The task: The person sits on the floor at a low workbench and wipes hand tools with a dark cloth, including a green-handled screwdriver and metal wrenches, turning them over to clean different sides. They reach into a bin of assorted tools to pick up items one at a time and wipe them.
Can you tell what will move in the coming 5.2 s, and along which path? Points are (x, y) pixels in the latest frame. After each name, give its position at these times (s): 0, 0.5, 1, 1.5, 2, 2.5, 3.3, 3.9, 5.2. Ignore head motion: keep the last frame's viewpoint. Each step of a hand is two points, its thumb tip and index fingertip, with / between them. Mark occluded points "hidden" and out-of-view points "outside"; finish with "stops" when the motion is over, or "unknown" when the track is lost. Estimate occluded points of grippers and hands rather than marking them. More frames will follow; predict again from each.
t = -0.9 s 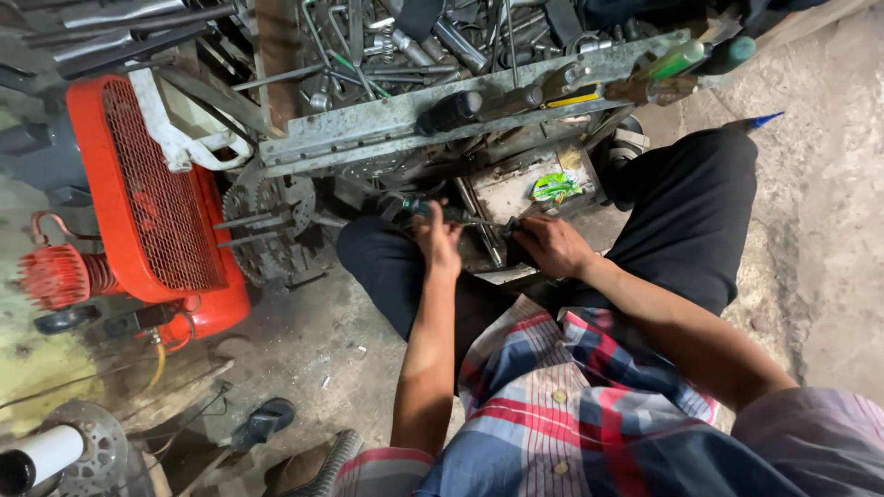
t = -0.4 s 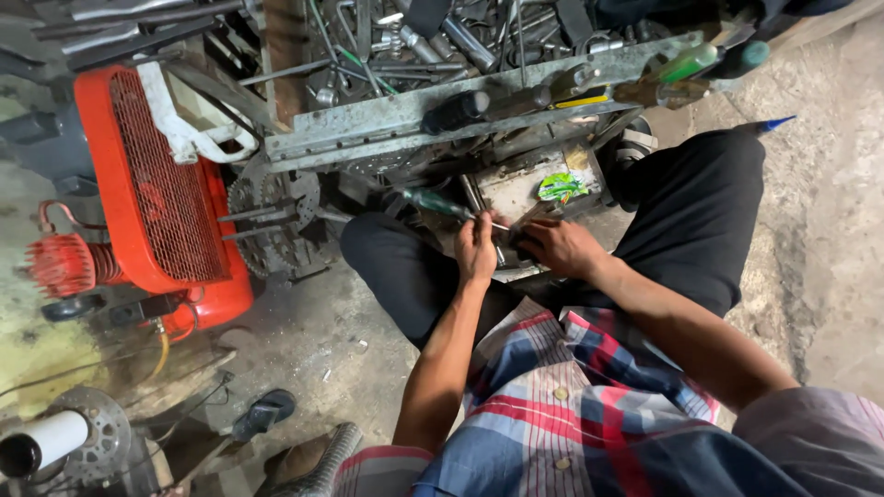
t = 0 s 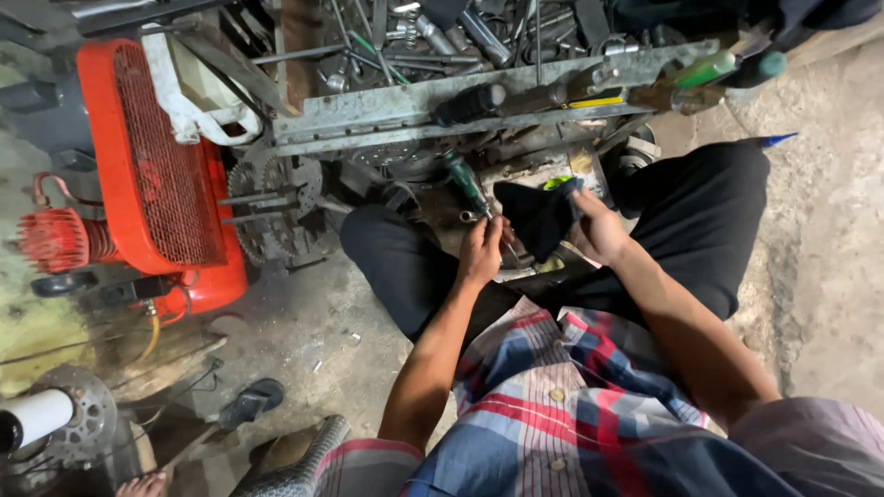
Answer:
green-handled screwdriver: (474, 193) (518, 190) (555, 174) (567, 185) (560, 208) (551, 233) (535, 228) (529, 229) (524, 228)
dark cloth: (536, 217) (543, 200) (540, 205) (543, 204) (556, 199) (587, 196) (566, 222) (587, 205) (546, 201)
left hand: (497, 218)/(506, 224) (524, 229)/(528, 242) (527, 229)/(518, 226) (531, 234)/(529, 228) (540, 238)/(536, 236) (540, 251)/(527, 258) (501, 241)/(482, 247) (494, 242)/(483, 248) (506, 243)/(491, 255)
right hand: (577, 194)/(562, 191) (562, 190)/(545, 183) (540, 194)/(534, 200) (559, 188)/(547, 196) (583, 168)/(570, 178) (638, 158)/(603, 155) (579, 184)/(564, 187) (606, 164)/(592, 172) (569, 180)/(561, 194)

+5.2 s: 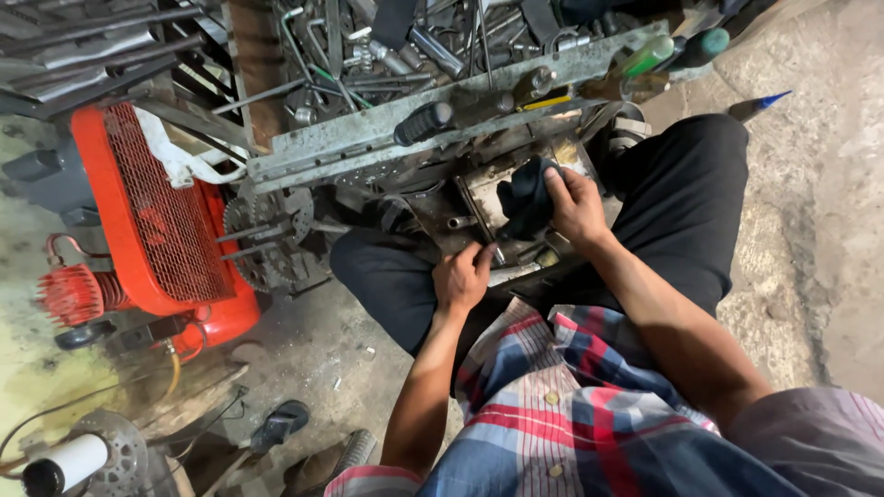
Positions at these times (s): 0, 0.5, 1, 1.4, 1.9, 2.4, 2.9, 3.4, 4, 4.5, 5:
green-handled screwdriver: (511, 229) (513, 222) (502, 220) (507, 220) (516, 219) hidden hidden hidden (504, 258) (501, 265) (478, 262)
dark cloth: (530, 200) (531, 206) (523, 213) (491, 223) (520, 203) (507, 210) (504, 221) (503, 222) (493, 241) (494, 243) (496, 230)
left hand: (494, 247)/(482, 260) (499, 251)/(489, 264) (491, 254)/(490, 266) (493, 250)/(496, 279) (500, 265)/(501, 280) (491, 255)/(472, 238) (489, 264)/(483, 256) (497, 269)/(489, 259) (491, 276)/(512, 284) (482, 274)/(506, 295) (486, 268)/(472, 256)
right hand: (549, 177)/(544, 190) (562, 166)/(538, 172) (550, 165)/(514, 177) (530, 196)/(506, 199) (529, 204)/(519, 184) (500, 203)/(506, 185) (506, 215)/(502, 204) (506, 221)/(501, 209) (525, 232)/(505, 219) (527, 227)/(502, 227) (513, 213)/(494, 215)

